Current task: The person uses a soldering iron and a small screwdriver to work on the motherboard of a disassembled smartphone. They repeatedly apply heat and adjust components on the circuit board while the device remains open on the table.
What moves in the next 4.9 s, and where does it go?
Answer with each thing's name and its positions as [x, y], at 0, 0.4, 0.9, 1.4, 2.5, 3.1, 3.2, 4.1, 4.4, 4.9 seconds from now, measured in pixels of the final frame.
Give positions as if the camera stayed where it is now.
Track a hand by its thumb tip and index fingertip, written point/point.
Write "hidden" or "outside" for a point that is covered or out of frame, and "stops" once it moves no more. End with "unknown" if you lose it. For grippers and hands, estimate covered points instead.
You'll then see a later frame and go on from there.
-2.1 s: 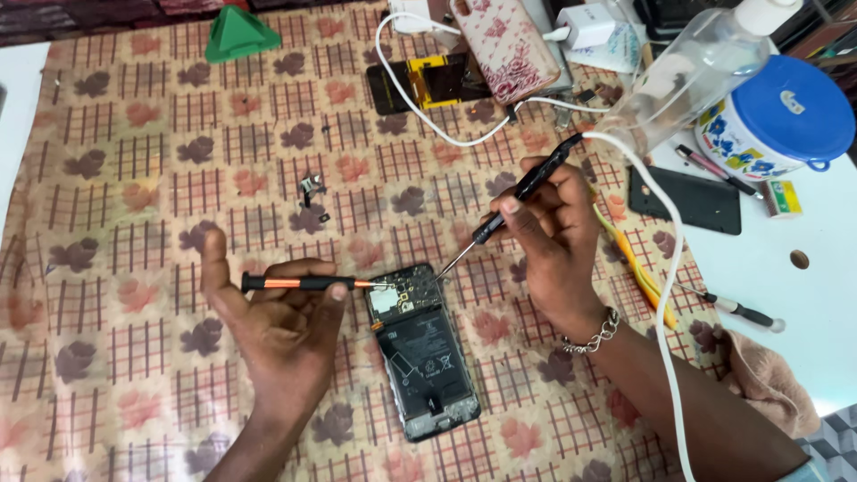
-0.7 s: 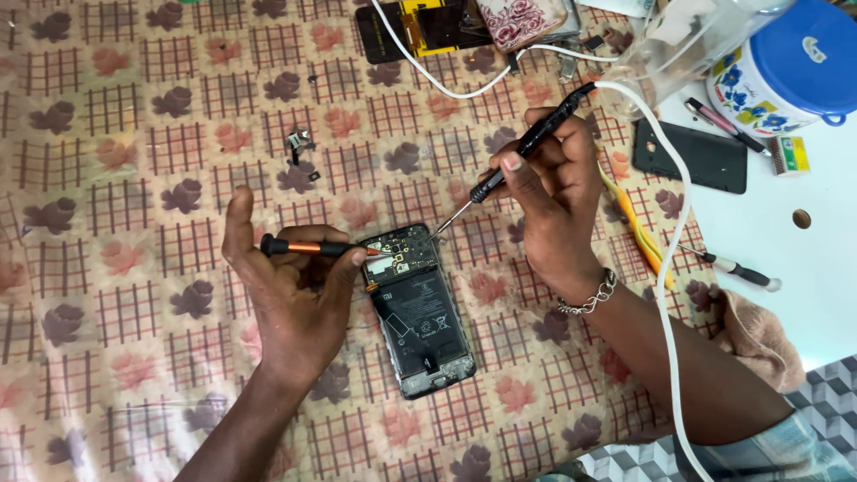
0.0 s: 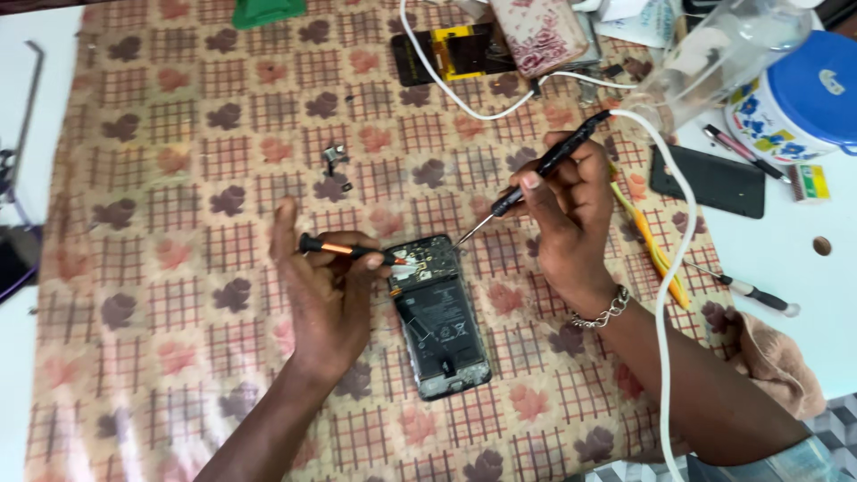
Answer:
black soldering iron with white cord: [540, 170] [539, 170] [534, 172] [535, 172] [539, 172] [535, 177] [532, 173] [523, 185] [518, 203] [532, 175]
orange and black screwdriver: [354, 252] [349, 251] [351, 248] [349, 247] [358, 244] [355, 254] [349, 251] [356, 247] [354, 248] [336, 248]
left hand: [368, 253]/[290, 200] [367, 251]/[284, 200] [364, 244]/[284, 201] [367, 246]/[286, 199] [371, 249]/[297, 197] [369, 243]/[296, 198] [361, 245]/[290, 208] [372, 242]/[303, 191] [367, 240]/[298, 196] [348, 243]/[263, 231]
right hand: [529, 175]/[549, 140] [529, 178]/[549, 143] [523, 175]/[541, 150] [527, 175]/[547, 149] [528, 175]/[548, 143] [524, 177]/[543, 150] [523, 177]/[541, 151] [511, 193]/[530, 143] [496, 215]/[516, 164] [513, 177]/[539, 140]

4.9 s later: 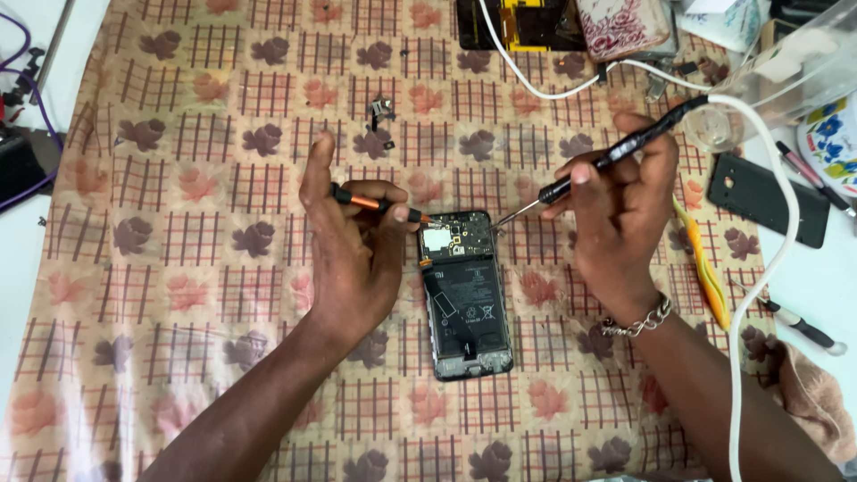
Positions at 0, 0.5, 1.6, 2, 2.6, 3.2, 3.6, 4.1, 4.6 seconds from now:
orange and black screwdriver: [382, 206] [394, 203] [404, 206] [400, 209] [407, 222] [399, 207] [394, 199] stops
left hand: [389, 204]/[312, 170] [413, 214]/[322, 136] [421, 218]/[356, 141] [416, 212]/[349, 130] [412, 217]/[345, 135] [412, 205]/[345, 142] [406, 201]/[344, 140] stops
right hand: [581, 162]/[618, 124] [586, 159]/[620, 126] [576, 166]/[602, 140] stops

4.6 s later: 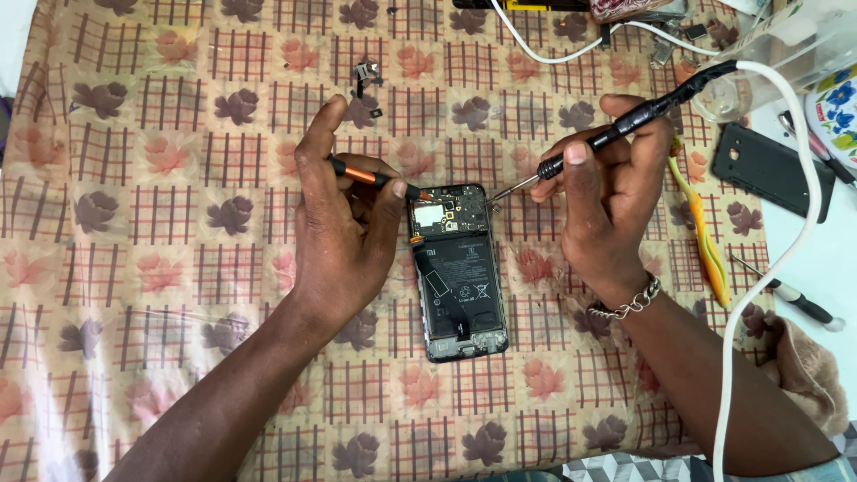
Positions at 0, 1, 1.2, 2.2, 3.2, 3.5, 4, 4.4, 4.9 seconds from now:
orange and black screwdriver: [380, 179] [360, 171] [362, 172] [366, 171] [368, 171] [366, 173] [362, 179] [368, 188] [376, 200]
left hand: [393, 181]/[329, 104] [366, 169]/[292, 109] [370, 165]/[293, 105] [380, 171]/[313, 117] [380, 174]/[278, 146] [382, 173]/[295, 129] [380, 173]/[274, 148] [386, 179]/[301, 113] [400, 186]/[315, 109]

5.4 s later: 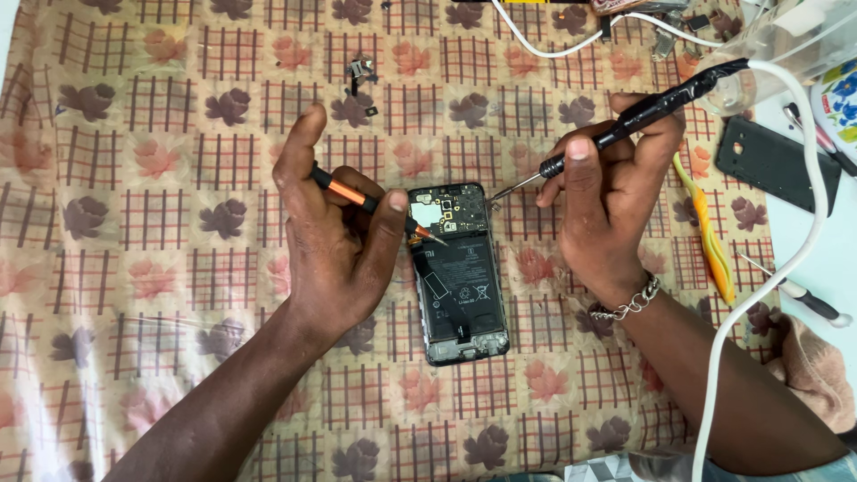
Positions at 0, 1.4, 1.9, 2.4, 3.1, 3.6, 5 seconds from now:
black soldering iron with white cord: [611, 137] [604, 143] [602, 145] [600, 143] [601, 151] [592, 154] [577, 165]
orange and black screwdriver: [374, 205] [359, 182] [352, 182] [358, 186] [364, 189] [373, 191] [380, 193]
left hand: [391, 191]/[310, 125] [367, 175]/[272, 101] [367, 176]/[277, 102] [368, 181]/[292, 112] [374, 185]/[309, 118] [384, 189]/[324, 118] [390, 196]/[348, 124]
right hand: [577, 142]/[614, 113] [569, 153]/[600, 114] [568, 152]/[604, 113] [563, 153]/[600, 112] [566, 157]/[600, 121] [562, 165]/[592, 125] [538, 182]/[586, 129]

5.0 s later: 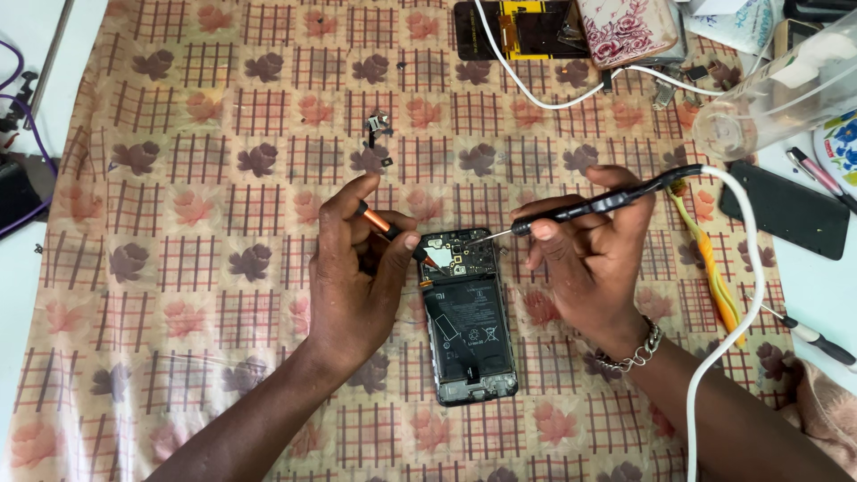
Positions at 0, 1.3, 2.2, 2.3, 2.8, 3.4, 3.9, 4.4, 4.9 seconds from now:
black soldering iron with white cord: [581, 209] [604, 194] [598, 194] [599, 193] [598, 192] [591, 199] stops
right hand: [544, 224]/[588, 176] [572, 201]/[610, 164] [569, 203]/[603, 164] [569, 202]/[605, 162] [566, 204]/[601, 164] [557, 210]/[595, 171] [559, 208]/[598, 170] [556, 210]/[595, 173] [554, 212]/[592, 175]

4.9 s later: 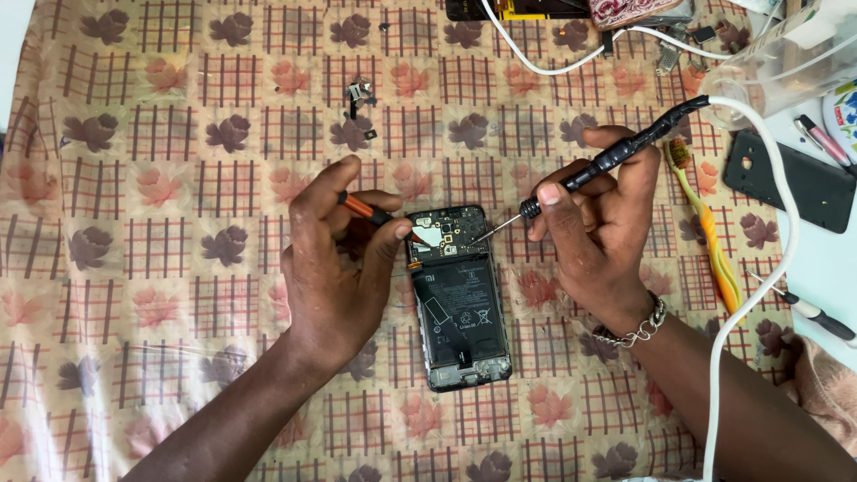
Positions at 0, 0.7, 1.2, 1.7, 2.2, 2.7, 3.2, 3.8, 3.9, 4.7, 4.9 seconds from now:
orange and black screwdriver: [384, 218] [394, 231] [417, 267] [422, 275] [415, 279] [404, 271] [398, 272] [379, 262] [378, 262] [363, 239] [357, 235]
left hand: [401, 224]/[345, 165] [416, 242]/[377, 203] [436, 262]/[445, 258] [450, 262]/[460, 263] [444, 271]/[469, 270] [435, 266]/[451, 256] [432, 266]/[441, 262] [407, 267]/[421, 242] [402, 267]/[417, 240] [381, 238]/[361, 198] [370, 231]/[355, 196]

